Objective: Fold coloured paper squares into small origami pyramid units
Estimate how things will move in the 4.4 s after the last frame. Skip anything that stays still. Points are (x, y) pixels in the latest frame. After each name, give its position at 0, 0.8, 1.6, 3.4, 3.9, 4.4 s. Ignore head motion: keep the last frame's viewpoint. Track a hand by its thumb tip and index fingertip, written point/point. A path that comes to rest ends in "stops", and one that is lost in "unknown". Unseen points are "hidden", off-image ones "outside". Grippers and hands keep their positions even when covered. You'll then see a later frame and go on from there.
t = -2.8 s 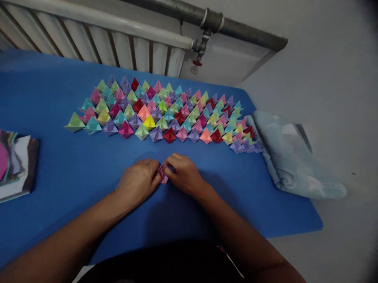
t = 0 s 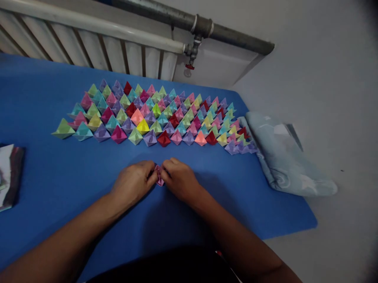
light pink origami unit: (159, 176) (161, 176) (164, 163) (219, 148) stops
left hand: (157, 170)/(152, 177) (158, 168)/(160, 162) (146, 154)/(146, 157) unknown
right hand: (161, 169)/(162, 172) (169, 184)/(166, 183) (172, 170)/(170, 175) (225, 154)/(222, 149) (225, 153)/(223, 146) (217, 158)/(215, 160)

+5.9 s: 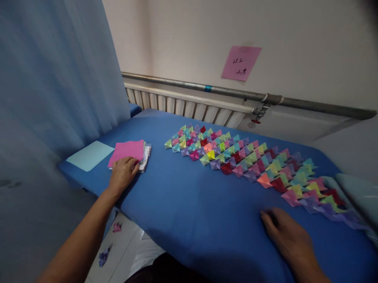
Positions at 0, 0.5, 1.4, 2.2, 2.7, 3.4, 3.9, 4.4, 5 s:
magenta paper square: (127, 152) (128, 152) (204, 203) (220, 219) (221, 218) (217, 218) (214, 217) (213, 213) (212, 211)
left hand: (138, 163)/(139, 162) (135, 159)/(134, 162) (220, 237)/(223, 236) (206, 211)/(203, 198) (218, 232)/(224, 230) (215, 232)/(220, 231) (219, 239)/(222, 236) (219, 234)/(218, 232) (218, 227)/(213, 229)
right hand: (261, 211)/(263, 216) (261, 211)/(263, 215) (227, 233)/(218, 220) (240, 236)/(245, 215) (238, 235)/(232, 223) (236, 255)/(228, 238) (236, 244)/(230, 238) (238, 241)/(233, 236) (237, 235)/(236, 239)

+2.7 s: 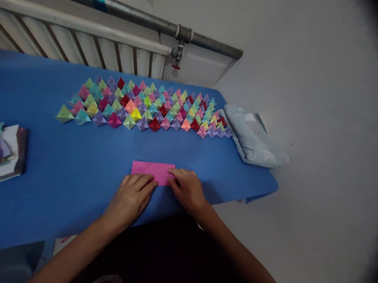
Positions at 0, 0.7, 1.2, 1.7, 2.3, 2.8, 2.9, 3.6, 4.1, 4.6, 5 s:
magenta paper square: (153, 173) (147, 176) (145, 177) (144, 173) (144, 172) (144, 172) (144, 172) (143, 171) (142, 174) (146, 177) (146, 178)
left hand: (150, 187)/(156, 181) (146, 189)/(152, 185) (151, 192)/(154, 188) (150, 188)/(151, 187) (149, 183)/(147, 186) (147, 181)/(143, 186) (147, 180)/(143, 186) (146, 187)/(161, 181) (131, 198)/(144, 186) (145, 195)/(145, 187) (138, 191)/(141, 187)
right hand: (169, 177)/(165, 171) (167, 194)/(159, 186) (167, 186)/(163, 183) (168, 182)/(165, 181) (168, 178)/(167, 182) (168, 177)/(168, 181) (168, 177)/(168, 181) (169, 178)/(170, 180) (165, 179)/(163, 175) (165, 187)/(167, 188) (167, 183)/(168, 175)

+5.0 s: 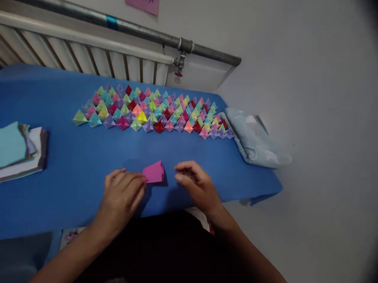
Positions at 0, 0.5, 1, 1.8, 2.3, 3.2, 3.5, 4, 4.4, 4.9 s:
magenta paper square: (153, 173) (155, 185) (154, 185) (154, 181) (153, 180) (152, 175) (151, 175) (150, 175) (150, 176) (151, 178)
left hand: (146, 184)/(149, 182) (148, 184)/(144, 194) (148, 183)/(150, 185) (152, 194)/(154, 187) (151, 191)/(154, 186) (149, 183)/(147, 187) (149, 182)/(146, 188) (139, 187)/(157, 181) (131, 199)/(151, 187) (135, 199)/(146, 189)
right hand: (173, 176)/(173, 170) (155, 179)/(153, 167) (151, 176)/(145, 167) (169, 178)/(166, 178) (167, 187)/(161, 183) (169, 177)/(169, 181) (169, 177)/(170, 181) (169, 177)/(165, 176) (176, 184)/(163, 181) (162, 185)/(160, 176)

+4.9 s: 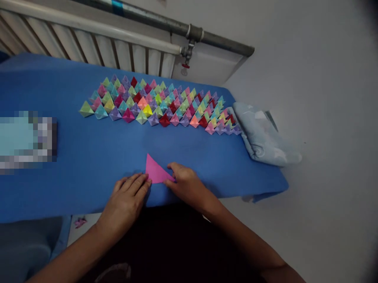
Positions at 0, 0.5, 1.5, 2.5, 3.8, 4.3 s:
magenta paper square: (157, 171) (156, 158) (166, 118) (173, 132) (162, 131) (163, 128)
left hand: (141, 191)/(152, 182) (148, 169)/(144, 157) (163, 114)/(160, 121) (168, 121)/(168, 131) (162, 118)/(158, 125) (162, 117)/(156, 125)
right hand: (167, 178)/(165, 170) (165, 169)/(168, 172) (183, 113)/(180, 112) (173, 127)/(173, 126) (170, 122)/(167, 125) (165, 125)/(171, 132)

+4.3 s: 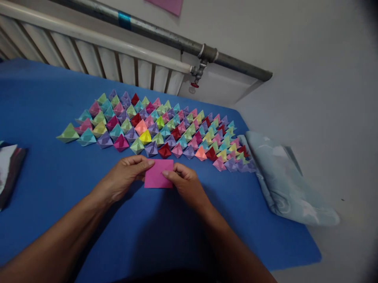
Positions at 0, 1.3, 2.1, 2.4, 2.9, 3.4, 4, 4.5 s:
magenta paper square: (158, 174) (154, 178) (157, 218) (157, 218) (157, 219) (157, 217) stops
left hand: (158, 160)/(151, 167) (157, 166)/(147, 169) (146, 221)/(154, 218) (145, 231)/(152, 224) (147, 230)/(151, 220) (148, 228)/(152, 221) (148, 214)/(145, 213) (150, 211)/(144, 213)
right hand: (162, 171)/(169, 178) (158, 177)/(162, 177) (168, 212)/(159, 211) (169, 220)/(160, 211) (166, 225)/(162, 215) (167, 222)/(162, 215) (169, 209)/(171, 216) (169, 207)/(171, 215)

